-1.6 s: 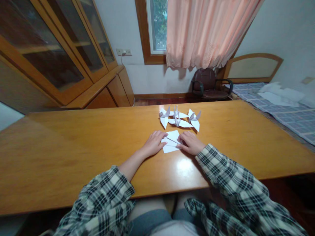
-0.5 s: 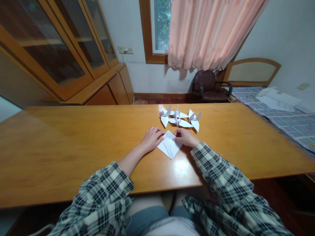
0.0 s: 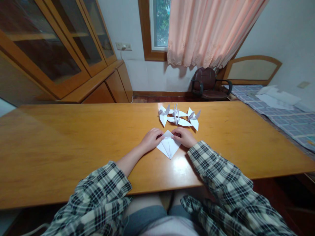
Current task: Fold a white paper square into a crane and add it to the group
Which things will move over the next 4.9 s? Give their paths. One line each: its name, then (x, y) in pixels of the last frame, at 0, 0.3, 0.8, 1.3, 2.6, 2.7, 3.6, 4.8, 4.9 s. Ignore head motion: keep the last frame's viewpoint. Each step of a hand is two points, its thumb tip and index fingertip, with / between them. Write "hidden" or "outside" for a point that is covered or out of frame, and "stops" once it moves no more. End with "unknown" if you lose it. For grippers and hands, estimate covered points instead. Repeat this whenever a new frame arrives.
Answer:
left hand: (164, 137)/(163, 138) (166, 136)/(164, 137) (166, 136)/(164, 137) (163, 138)/(165, 139) (161, 147)/(167, 141) stops
right hand: (172, 137)/(172, 135) (172, 136)/(172, 136) (171, 136)/(172, 136) (174, 136)/(171, 139) (176, 144)/(169, 139) (174, 143)/(168, 138) (175, 145)/(168, 141) (176, 143)/(170, 139) (174, 143)/(169, 138)

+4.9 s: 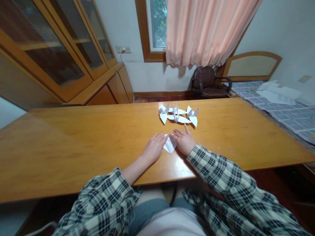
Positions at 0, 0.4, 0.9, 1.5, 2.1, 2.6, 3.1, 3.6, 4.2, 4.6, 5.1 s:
partly folded white paper: (170, 144) (170, 143) (172, 145) (170, 143) (169, 140) (171, 137) (173, 138) (168, 135) (167, 134) (168, 138) (168, 137)
left hand: (163, 143)/(168, 137) (165, 140)/(166, 140) (166, 139)/(167, 139) (164, 139)/(167, 137) (162, 136)/(166, 132) (168, 134)/(167, 134) (170, 134)/(170, 134) (163, 127)/(161, 134) (160, 126)/(161, 132) (161, 133)/(168, 126) (162, 138)/(167, 138)
right hand: (175, 139)/(169, 135) (174, 137)/(172, 138) (171, 136)/(169, 137) (173, 137)/(170, 134) (171, 132)/(172, 133) (174, 126)/(174, 129) (175, 125)/(176, 132) (176, 130)/(172, 127) (178, 132)/(176, 132) (178, 133)/(176, 134) (180, 135)/(176, 138)

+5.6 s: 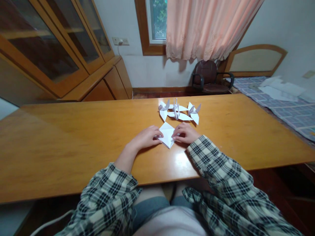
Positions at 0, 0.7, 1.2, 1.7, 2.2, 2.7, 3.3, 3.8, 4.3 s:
left hand: (162, 140)/(163, 139) (164, 140)/(162, 138) (162, 136)/(162, 136) (160, 131)/(161, 132) (160, 130)/(158, 130) (162, 128)/(158, 131) (162, 127)/(158, 129) (159, 128)/(157, 130) (157, 128)/(160, 128)
right hand: (173, 139)/(172, 137) (173, 141)/(173, 138) (174, 142)/(173, 136) (174, 132)/(172, 132) (173, 127)/(176, 132) (171, 126)/(172, 130) (171, 126)/(170, 127) (172, 128)/(171, 126) (170, 125)/(172, 129)

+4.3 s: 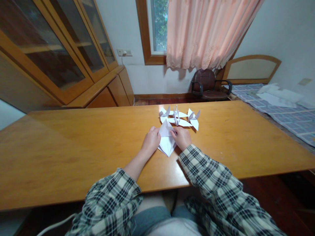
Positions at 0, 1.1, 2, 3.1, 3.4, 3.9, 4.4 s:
left hand: (158, 134)/(161, 134) (163, 129)/(164, 134) (161, 135)/(164, 135) (166, 138)/(164, 136) stops
right hand: (171, 131)/(173, 135) (169, 128)/(167, 127) (171, 128)/(171, 129) (170, 129)/(169, 129) (169, 129)/(169, 128) (166, 128)/(165, 126) (167, 124)/(166, 126)

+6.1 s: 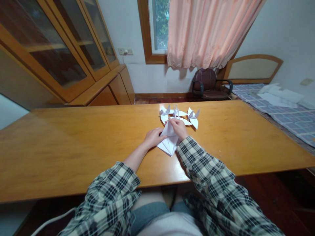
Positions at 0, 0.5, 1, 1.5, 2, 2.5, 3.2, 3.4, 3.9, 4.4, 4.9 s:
left hand: (166, 137)/(165, 135) (166, 137)/(164, 136) (164, 136)/(162, 137) (163, 135)/(161, 136) (162, 136)/(158, 137) (165, 133)/(162, 136) (166, 133)/(162, 137) (166, 132)/(162, 137) (163, 128)/(161, 134) (164, 129)/(164, 131) (162, 128)/(160, 133)
right hand: (169, 117)/(165, 123) (164, 123)/(171, 129) (165, 123)/(173, 129) (164, 128)/(167, 129) (164, 127)/(168, 130) (164, 127)/(166, 130) (167, 122)/(166, 124) (166, 123)/(164, 124) (169, 126)/(166, 124) (168, 128)/(168, 129) (169, 132)/(170, 131)

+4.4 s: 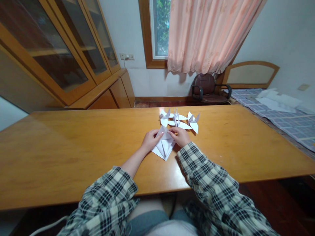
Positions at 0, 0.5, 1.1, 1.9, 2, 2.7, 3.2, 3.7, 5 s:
left hand: (164, 133)/(163, 135) (162, 132)/(160, 137) (164, 137)/(163, 131) (164, 139)/(161, 128) (164, 139)/(161, 128) (163, 138)/(160, 128) (164, 138)/(161, 128) (163, 138)/(160, 126) (164, 137)/(159, 125)
right hand: (168, 132)/(167, 133) (169, 136)/(170, 135) (170, 137)/(170, 133) (169, 139)/(168, 132) (169, 139)/(170, 132) (166, 138)/(168, 132) (173, 136)/(170, 137) (170, 137)/(168, 137) (170, 136)/(167, 137)

